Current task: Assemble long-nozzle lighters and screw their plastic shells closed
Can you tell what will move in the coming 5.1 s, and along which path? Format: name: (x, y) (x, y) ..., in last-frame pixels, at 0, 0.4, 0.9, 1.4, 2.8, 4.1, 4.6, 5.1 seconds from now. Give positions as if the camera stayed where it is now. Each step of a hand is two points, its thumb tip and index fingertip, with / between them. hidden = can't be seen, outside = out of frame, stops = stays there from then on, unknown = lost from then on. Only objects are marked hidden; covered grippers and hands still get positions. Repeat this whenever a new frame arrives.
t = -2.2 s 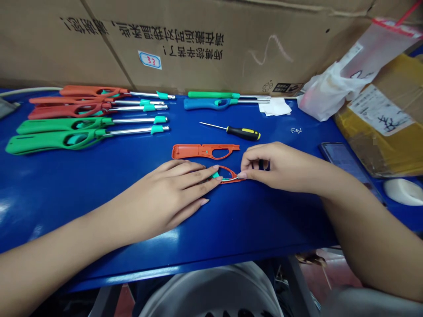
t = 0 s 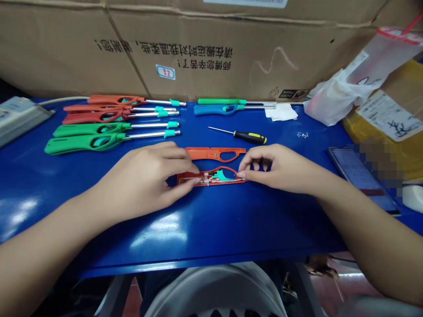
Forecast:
orange plastic shell half: (213, 154) (213, 154) (213, 154) (213, 154) (210, 154) (215, 176) (213, 178) (213, 178)
left hand: (198, 179)/(202, 177) (206, 187)/(214, 184) (209, 190)/(212, 185) (200, 182)/(207, 179) (190, 159)/(188, 154) (196, 188)/(197, 181) stops
right hand: (238, 175)/(240, 177) (234, 180)/(233, 181) (237, 179)/(232, 181) (239, 170)/(238, 172) (243, 156)/(240, 156) (236, 183)/(226, 166) (232, 184)/(224, 173) (232, 183)/(222, 173)

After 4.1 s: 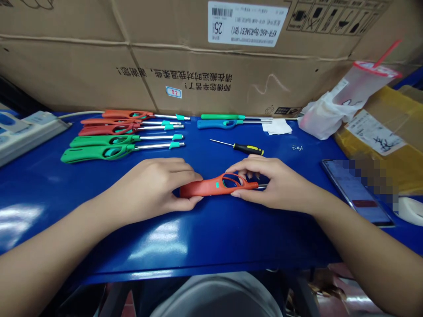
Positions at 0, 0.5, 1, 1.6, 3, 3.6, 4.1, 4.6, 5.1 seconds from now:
orange long-nozzle lighter body: (221, 189) (220, 190) (220, 190) (219, 190) (219, 185) (218, 180) (225, 171) (226, 180) (212, 171)
orange plastic shell half: (217, 185) (215, 187) (214, 187) (213, 188) (215, 182) (215, 176) (218, 168) (219, 176) (203, 170)
left hand: (199, 196)/(200, 190) (198, 195)/(201, 189) (198, 195)/(202, 187) (195, 195)/(199, 188) (206, 192)/(201, 194) (202, 186)/(199, 188) (202, 179)/(207, 173) (212, 182)/(217, 174) (205, 179)/(211, 167)
right hand: (236, 192)/(227, 176) (232, 193)/(225, 182) (233, 192)/(223, 182) (230, 193)/(222, 184) (235, 187)/(232, 182) (240, 178)/(238, 177) (241, 173)/(237, 170) (232, 180)/(229, 179) (214, 178)/(213, 172)

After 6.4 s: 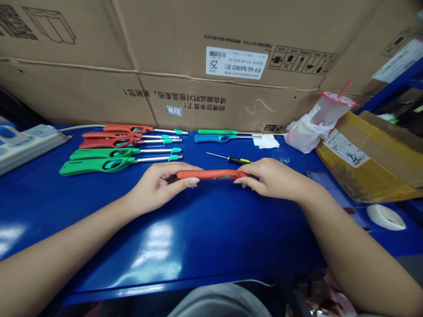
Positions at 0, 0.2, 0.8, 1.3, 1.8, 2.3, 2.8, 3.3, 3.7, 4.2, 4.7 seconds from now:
orange long-nozzle lighter body: (215, 176) (219, 176) (216, 181) (217, 186) (215, 195) (221, 201) (225, 201) (227, 202) (231, 207) stops
orange plastic shell half: (211, 173) (214, 173) (211, 178) (213, 183) (213, 192) (216, 199) (220, 199) (222, 201) (226, 206) stops
black and yellow screwdriver: (237, 160) (237, 160) (237, 160) (237, 160) (237, 160) (245, 153) (305, 128) (305, 128) (279, 135) (248, 160) (248, 161)
tiny silver screw: hidden hidden hidden hidden hidden hidden hidden hidden (233, 171) (208, 194) (208, 194)
left hand: (201, 183)/(204, 177) (199, 180)/(207, 172) (201, 164)/(206, 181) (207, 188)/(211, 183) (208, 191)/(209, 192) (208, 201)/(212, 193) (201, 206)/(209, 198) (205, 209)/(209, 200) (206, 217)/(212, 205) (211, 205)/(214, 192) (209, 198)/(211, 197)
right hand: (235, 182)/(235, 184) (241, 179)/(241, 184) (217, 188)/(213, 169) (219, 187)/(228, 190) (217, 186)/(222, 193) (245, 156)/(246, 154) (294, 127)/(303, 129) (294, 125)/(303, 129) (286, 111)/(283, 127) (252, 142)/(251, 152) (252, 143)/(250, 152)

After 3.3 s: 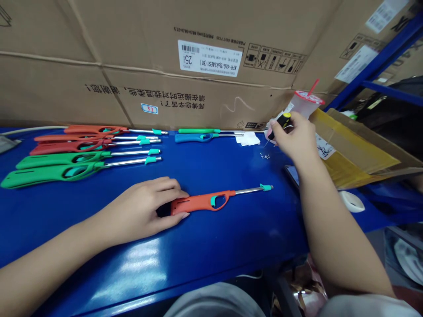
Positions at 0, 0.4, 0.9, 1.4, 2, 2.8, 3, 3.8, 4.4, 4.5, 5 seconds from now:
orange long-nozzle lighter body: (208, 203) (212, 207) (214, 208) stops
orange plastic shell half: (202, 203) (206, 207) (208, 207) stops
black and yellow screwdriver: (280, 125) (253, 132) (224, 159) (224, 160) (217, 164) (207, 179) (208, 180) (207, 185) (211, 179) (214, 177) (229, 162)
tiny silver screw: hidden (211, 170) (185, 197) (185, 197) (182, 200) (175, 216) (175, 217) (180, 216) (177, 214) (177, 214) (185, 204)
left hand: (184, 213)/(189, 202) (185, 221)/(193, 208) (189, 208)/(192, 194) (187, 201)/(189, 200) (186, 202)/(188, 204) (195, 223)/(200, 207) (195, 223)/(200, 207) (198, 222)/(202, 207) (198, 226)/(201, 206) (198, 224)/(201, 203) (192, 208)/(193, 207)
right hand: (270, 122)/(278, 126) (256, 108)/(256, 124) (226, 140)/(227, 150) (226, 141)/(227, 150) (218, 147)/(224, 153) (207, 173)/(206, 170) (206, 179)/(203, 172) (196, 193)/(200, 179) (209, 178)/(207, 172) (215, 171)/(211, 170) (235, 145)/(228, 150)

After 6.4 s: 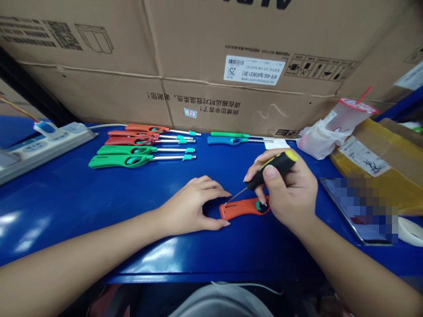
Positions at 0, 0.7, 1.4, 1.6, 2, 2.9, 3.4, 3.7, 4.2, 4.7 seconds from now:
orange long-nozzle lighter body: (250, 208) (248, 209) (247, 210) (246, 211) (247, 210) (246, 209) (245, 210) (240, 212) (247, 208) (242, 209)
black and yellow screwdriver: (264, 174) (259, 182) (259, 185) (259, 187) (261, 184) (237, 185) (246, 183) (250, 188) (242, 182) (252, 181)
tiny silver screw: (225, 204) (227, 211) (227, 212) (227, 212) (227, 211) hidden hidden hidden hidden hidden
left hand: (228, 227)/(232, 199) (228, 225)/(235, 206) (228, 223)/(235, 206) (229, 223)/(234, 207) (228, 224)/(235, 207) (228, 220)/(232, 209) (228, 219)/(233, 209) stops
right hand: (262, 168)/(260, 165) (250, 183)/(250, 173) (249, 191)/(250, 177) (248, 195)/(247, 181) (250, 190)/(250, 178) (236, 194)/(213, 170) (233, 196)/(221, 169) (233, 197)/(221, 171) (241, 190)/(222, 167) (232, 189)/(230, 171)

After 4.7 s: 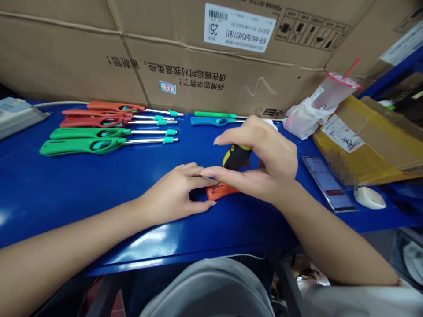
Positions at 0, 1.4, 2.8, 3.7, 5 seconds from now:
black and yellow screwdriver: (235, 158) (235, 165) (230, 162) (227, 158) (217, 161)
right hand: (212, 168)/(209, 147) (219, 180)/(205, 148) (216, 174)/(213, 154) (232, 160)/(198, 138) (219, 167)/(192, 145)

